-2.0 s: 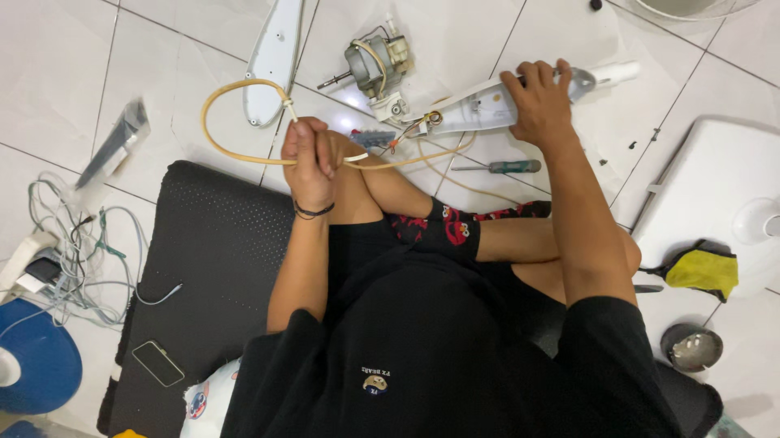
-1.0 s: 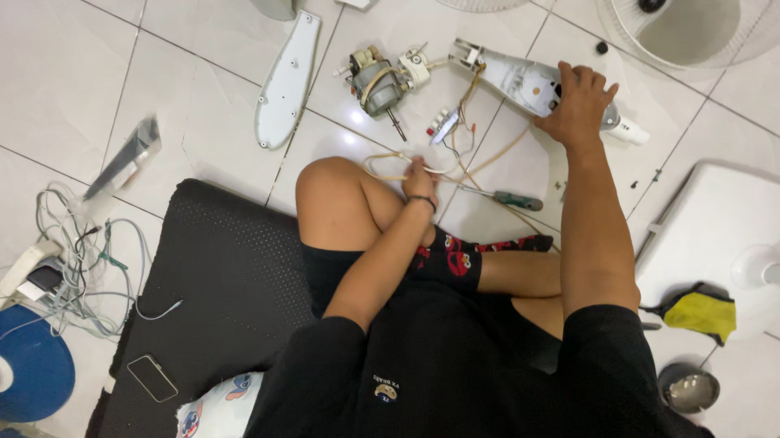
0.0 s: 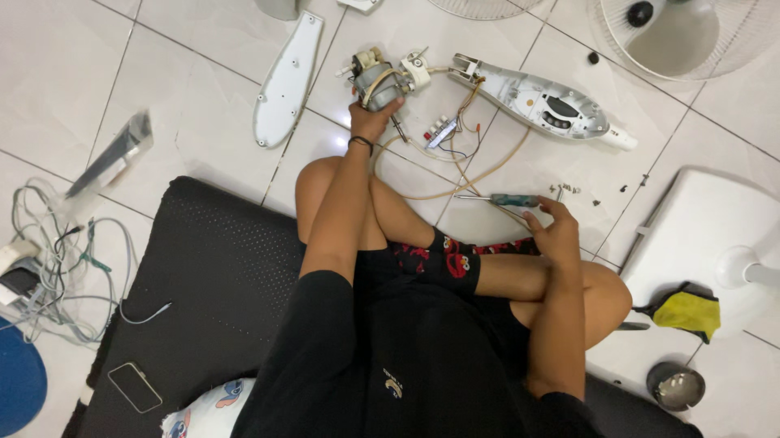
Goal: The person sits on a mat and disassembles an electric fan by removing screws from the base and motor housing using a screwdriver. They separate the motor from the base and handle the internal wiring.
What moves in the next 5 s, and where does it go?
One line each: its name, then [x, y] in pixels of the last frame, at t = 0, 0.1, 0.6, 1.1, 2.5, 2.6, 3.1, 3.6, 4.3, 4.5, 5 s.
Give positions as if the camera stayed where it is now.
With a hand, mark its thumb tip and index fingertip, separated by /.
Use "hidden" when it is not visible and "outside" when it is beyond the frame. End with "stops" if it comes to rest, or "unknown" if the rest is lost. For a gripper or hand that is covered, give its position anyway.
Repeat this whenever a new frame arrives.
metal fan motor: [377, 84] [379, 83] [384, 86] [399, 91] [409, 107] [410, 107] [413, 102] [404, 100] [395, 96] stops
white fan control housing: [546, 105] [546, 105] [546, 105] [557, 120] [565, 119] [562, 118] [565, 119] [566, 121] [549, 123] [553, 117] [554, 117]
teal-handled screwdriver: [500, 200] [500, 200] [500, 200] [500, 200] [500, 200] [500, 200] [500, 200] [500, 200] [500, 200] [505, 200] [521, 201]
left hand: [403, 100]/[386, 103] [399, 91]/[378, 106] [401, 101]/[369, 96] [409, 123]/[382, 88] [406, 136]/[378, 81] [407, 139]/[379, 82] [406, 142]/[385, 82] [405, 143]/[386, 84] [404, 113]/[354, 81] [406, 106]/[337, 70] [403, 102]/[369, 68]
right hand: [525, 212]/[540, 196] [528, 207]/[542, 191] [524, 201]/[534, 190] [522, 201]/[531, 193] [515, 186]/[526, 171] [496, 164]/[509, 144] [428, 105]/[428, 90] [417, 105]/[417, 93] [539, 213]/[542, 199] [527, 220]/[537, 201] [538, 218]/[547, 206]

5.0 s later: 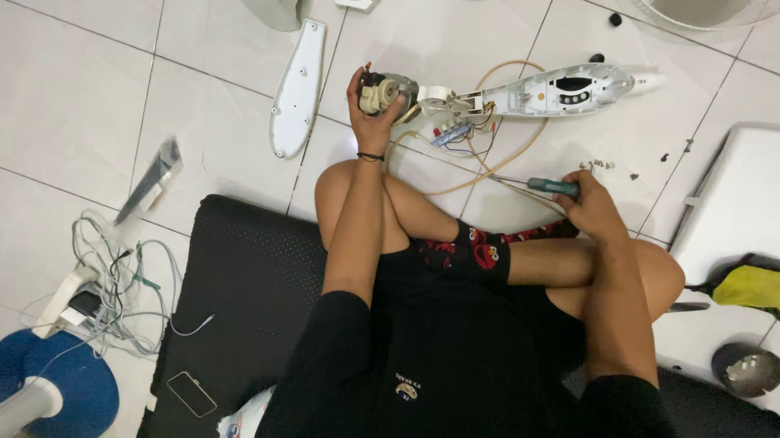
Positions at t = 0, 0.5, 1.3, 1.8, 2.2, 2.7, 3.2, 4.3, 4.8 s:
metal fan motor: [386, 96] [394, 98] [400, 102] [408, 103] [406, 102] [404, 103] [402, 102] [407, 103] [410, 105]
teal-handled screwdriver: [536, 184] [499, 152] [474, 141] stops
left hand: [402, 98]/[363, 69] [408, 103]/[375, 71] [416, 111]/[386, 72] [425, 118]/[398, 75] [423, 116]/[395, 75] [421, 117]/[394, 76] [419, 115]/[390, 74] [425, 116]/[398, 77] [430, 118]/[401, 78]
right hand: [558, 198]/[567, 184] [521, 175]/[528, 162] [493, 161]/[498, 154] [496, 166]/[499, 162] [491, 163]/[496, 158] [495, 155]/[483, 165] [483, 159]/[496, 137] [504, 148]/[505, 169] [498, 154]/[504, 161]

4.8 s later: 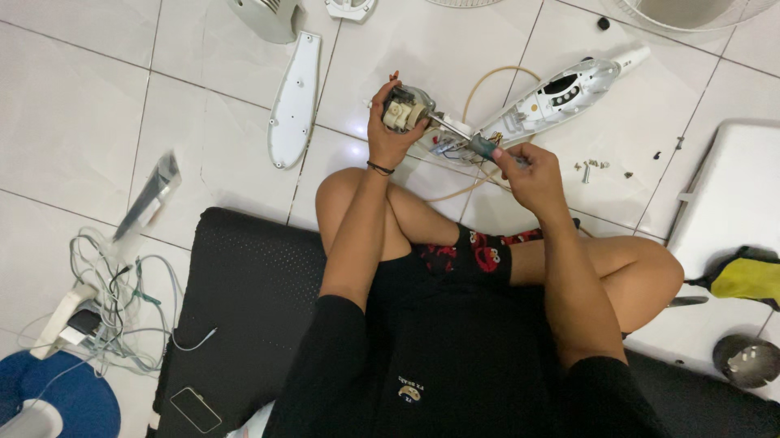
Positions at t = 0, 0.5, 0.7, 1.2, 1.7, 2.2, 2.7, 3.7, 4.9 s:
right hand: [496, 155]/[502, 162] [492, 154]/[493, 165] [489, 157]/[499, 146] [501, 147]/[497, 168] [522, 136]/[506, 147] [516, 142]/[512, 135] [504, 158]/[514, 145] [500, 164]/[530, 141] [514, 152]/[510, 146]

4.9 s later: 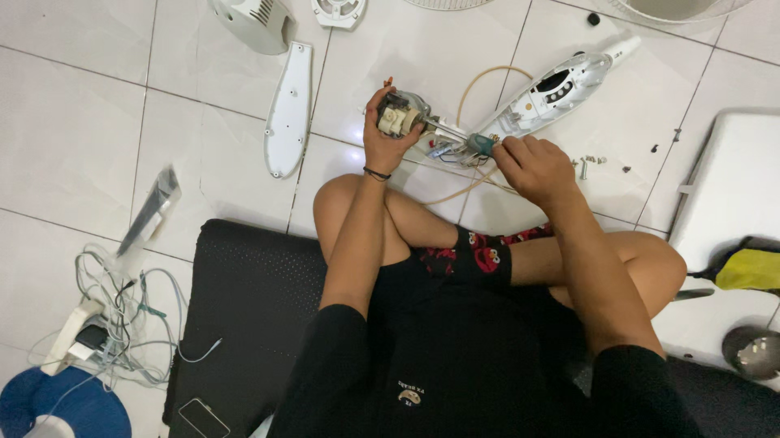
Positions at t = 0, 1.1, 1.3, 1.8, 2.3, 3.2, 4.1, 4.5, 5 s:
metal fan motor: [401, 116] [397, 115] [398, 114] [417, 131] [422, 135] [432, 136] [442, 138] [441, 138] [435, 139]
teal-handled screwdriver: [474, 142] [471, 141] [475, 138] [563, 171] [533, 180] [544, 184] [486, 180] [502, 140] [453, 127]
left hand: [421, 127]/[389, 90] [419, 127]/[387, 88] [418, 125]/[387, 89] [431, 150]/[418, 107] [432, 155]/[425, 113] [444, 159]/[397, 92] [450, 166]/[422, 97] [453, 161]/[411, 98] [451, 165]/[416, 95]
right hand: [504, 151]/[499, 146] [480, 154]/[479, 135] [486, 151]/[490, 128] [561, 188]/[579, 178] [533, 200]/[550, 185] [542, 198]/[557, 200] [494, 203]/[500, 178] [481, 170]/[489, 153] [452, 142]/[455, 128]

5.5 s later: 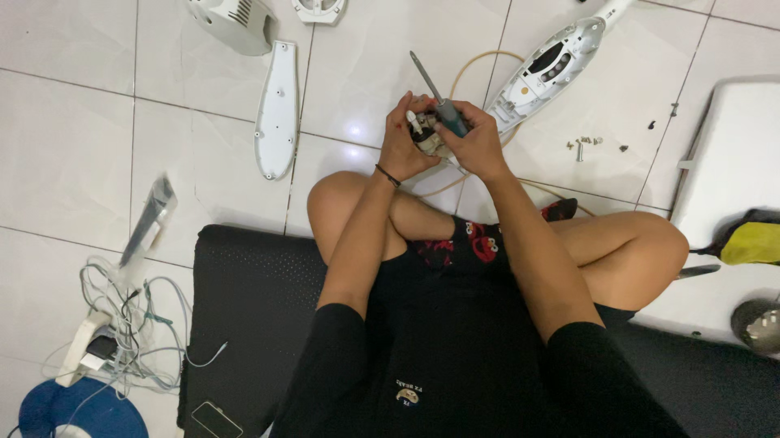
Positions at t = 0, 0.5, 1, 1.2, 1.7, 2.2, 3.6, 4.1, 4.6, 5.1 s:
metal fan motor: [425, 130] [424, 124] [414, 119] [415, 118] [415, 120] [417, 121] [415, 114] stops
teal-handled screwdriver: [444, 109] [485, 128] [465, 155] [463, 154] [461, 156] [456, 150] [478, 135] [416, 63] [404, 77] [450, 101]
left hand: [445, 153]/[410, 90] [440, 146]/[408, 93] [437, 139]/[387, 92] [439, 137]/[388, 93] [438, 137]/[390, 94] [438, 141]/[396, 95] [441, 132]/[391, 91] [438, 131]/[380, 86] [434, 132]/[406, 98] [435, 130]/[407, 97]
right hand: [436, 127]/[440, 106] [487, 149]/[494, 118] [472, 174]/[473, 148] [473, 174]/[469, 148] [469, 179]/[469, 150] [462, 170]/[465, 145] [479, 159]/[487, 135] [423, 93]/[426, 75] [409, 109]/[409, 85] [449, 125]/[456, 100]

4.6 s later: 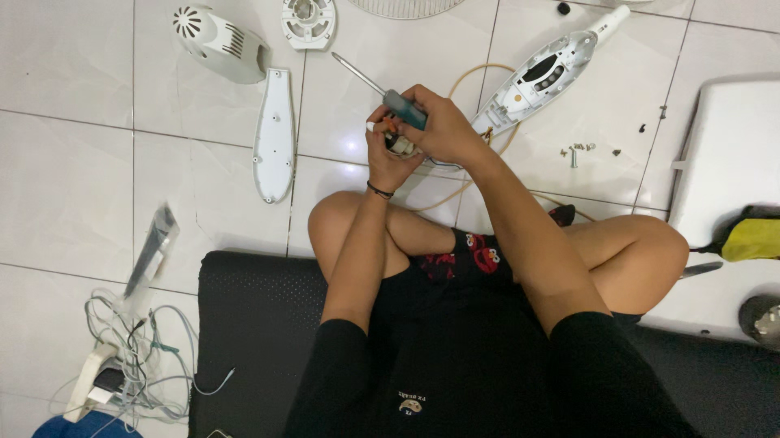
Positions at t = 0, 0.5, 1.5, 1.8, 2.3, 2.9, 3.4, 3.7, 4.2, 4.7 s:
teal-handled screwdriver: [392, 100] [438, 120] [444, 160] [438, 159] [439, 157] [435, 146] [441, 149] [433, 153] [424, 147] [434, 149]
left hand: [426, 150]/[397, 119] [426, 148]/[398, 117] [426, 151]/[398, 131] [426, 152]/[402, 135] [425, 155]/[406, 139] [425, 154]/[405, 137] [423, 152]/[403, 136] [421, 147]/[398, 130] [425, 148]/[407, 136] [421, 148]/[399, 131]
right hand: [399, 130]/[398, 107] [439, 143]/[445, 118] [455, 179]/[453, 151] [449, 180]/[447, 151] [448, 174]/[453, 158] [449, 163]/[450, 150] [439, 155]/[469, 166] [429, 166]/[455, 170] [431, 171]/[431, 164] [433, 160]/[446, 148]

